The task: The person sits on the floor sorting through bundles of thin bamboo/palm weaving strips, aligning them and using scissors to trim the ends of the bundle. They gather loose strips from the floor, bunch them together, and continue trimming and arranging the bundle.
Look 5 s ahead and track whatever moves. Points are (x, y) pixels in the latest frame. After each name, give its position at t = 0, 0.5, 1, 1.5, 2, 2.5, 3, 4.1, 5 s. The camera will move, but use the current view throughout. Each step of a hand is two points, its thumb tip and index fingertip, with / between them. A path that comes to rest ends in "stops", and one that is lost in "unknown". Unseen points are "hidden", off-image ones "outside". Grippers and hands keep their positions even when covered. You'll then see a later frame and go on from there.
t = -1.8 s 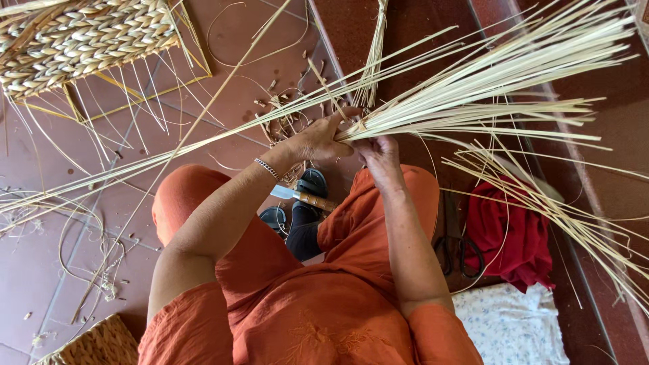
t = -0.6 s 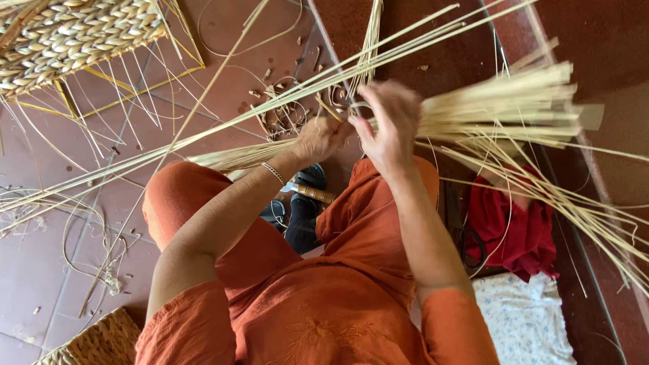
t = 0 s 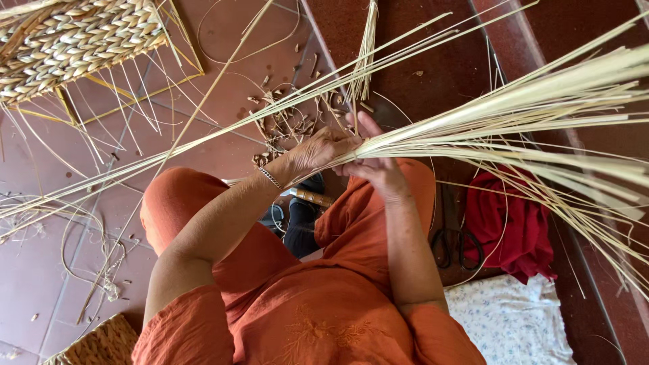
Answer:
large bundle of pale weaving strips: (406, 139) (401, 129) (405, 138) (397, 130) (401, 111) (416, 105) (421, 113) (267, 48) (186, 30)
left hand: (358, 137)/(359, 157) (350, 133)/(353, 148) (352, 139)/(350, 143) (349, 144)/(349, 141) (359, 139)/(364, 139) (356, 140)/(357, 140) (349, 125)/(353, 105) (236, 111)/(234, 110) (197, 146)/(190, 141)
right hand: (352, 169)/(360, 118) (351, 156)/(347, 151) (348, 151)/(350, 155) (348, 148)/(353, 151) (357, 149)/(363, 126) (360, 153)/(361, 142) (368, 145)/(368, 144) (264, 108)/(261, 99) (209, 115)/(204, 96)

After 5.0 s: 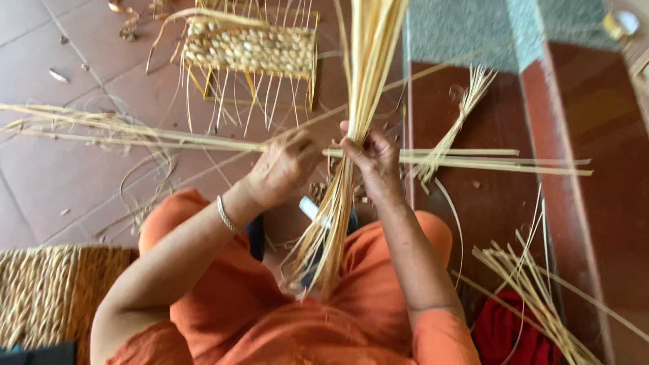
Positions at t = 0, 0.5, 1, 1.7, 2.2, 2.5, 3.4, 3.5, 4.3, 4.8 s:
large bundle of pale weaving strips: (366, 91) (328, 79) (321, 80) (290, 62) (296, 46) (287, 50) (316, 56) (325, 62) (295, 64) (311, 76)
left hand: (322, 158)/(320, 152) (305, 130)/(303, 131) (303, 117)/(298, 122) (265, 75)/(259, 52) (246, 55)/(247, 50) (256, 52)/(246, 39) (164, 55)/(164, 53) (148, 57)/(148, 56) (289, 68)/(289, 62) (286, 64)/(287, 59)
right hand: (345, 143)/(345, 131) (333, 111)/(322, 112) (326, 110)/(311, 108) (310, 109)/(298, 112) (318, 83)/(310, 88) (316, 81)/(310, 83) (352, 93)/(353, 91) (353, 93)/(354, 90) (309, 92)/(315, 102) (332, 84)/(328, 89)

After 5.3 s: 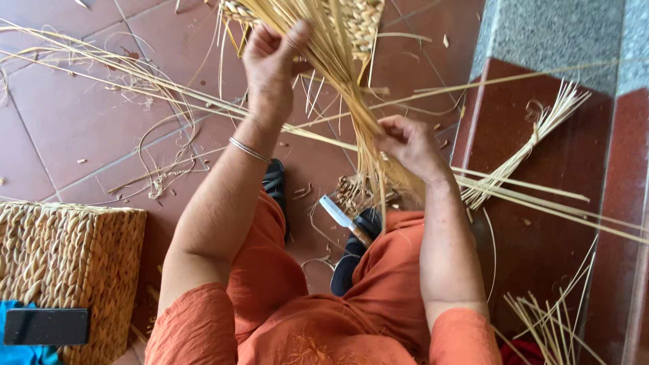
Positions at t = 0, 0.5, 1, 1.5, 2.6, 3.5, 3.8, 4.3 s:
large bundle of pale weaving strips: (340, 73) (411, 92) (407, 117) (404, 122) stops
left hand: (304, 26)/(297, 27) (375, 148)/(371, 124) (369, 142)/(374, 131) (366, 119)/(367, 115) (373, 150)/(379, 138) (386, 162)/(387, 146) (385, 160)/(390, 149) (383, 160)/(391, 138)
right hand: (373, 137)/(375, 122) (405, 107)/(411, 105) (427, 115)/(428, 113) (426, 112)/(430, 111) (417, 129)/(420, 123) (413, 130)/(420, 134) stops

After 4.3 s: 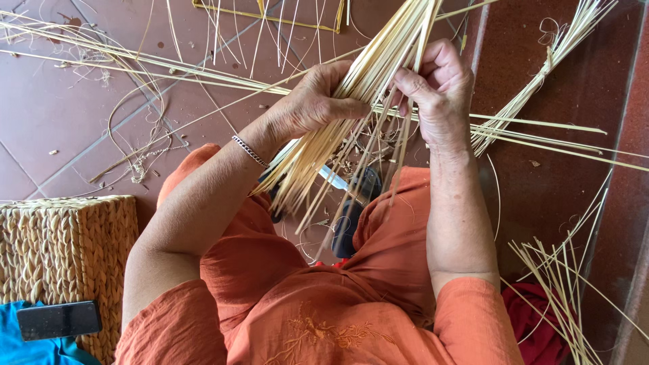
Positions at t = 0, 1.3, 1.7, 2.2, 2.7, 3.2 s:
large bundle of pale weaving strips: (383, 59) (382, 58) (378, 58) (379, 53) (356, 40) (349, 32)
left hand: (367, 109)/(374, 80) (369, 109)/(372, 100) (366, 106)/(371, 96) (369, 100)/(372, 93) (361, 72)/(362, 69) (361, 64)/(359, 52)
right hand: (400, 67)/(410, 66) (403, 75)/(404, 75) (399, 85)/(400, 74) (395, 75)/(412, 50) (368, 90)/(373, 94) (373, 90)/(370, 90)

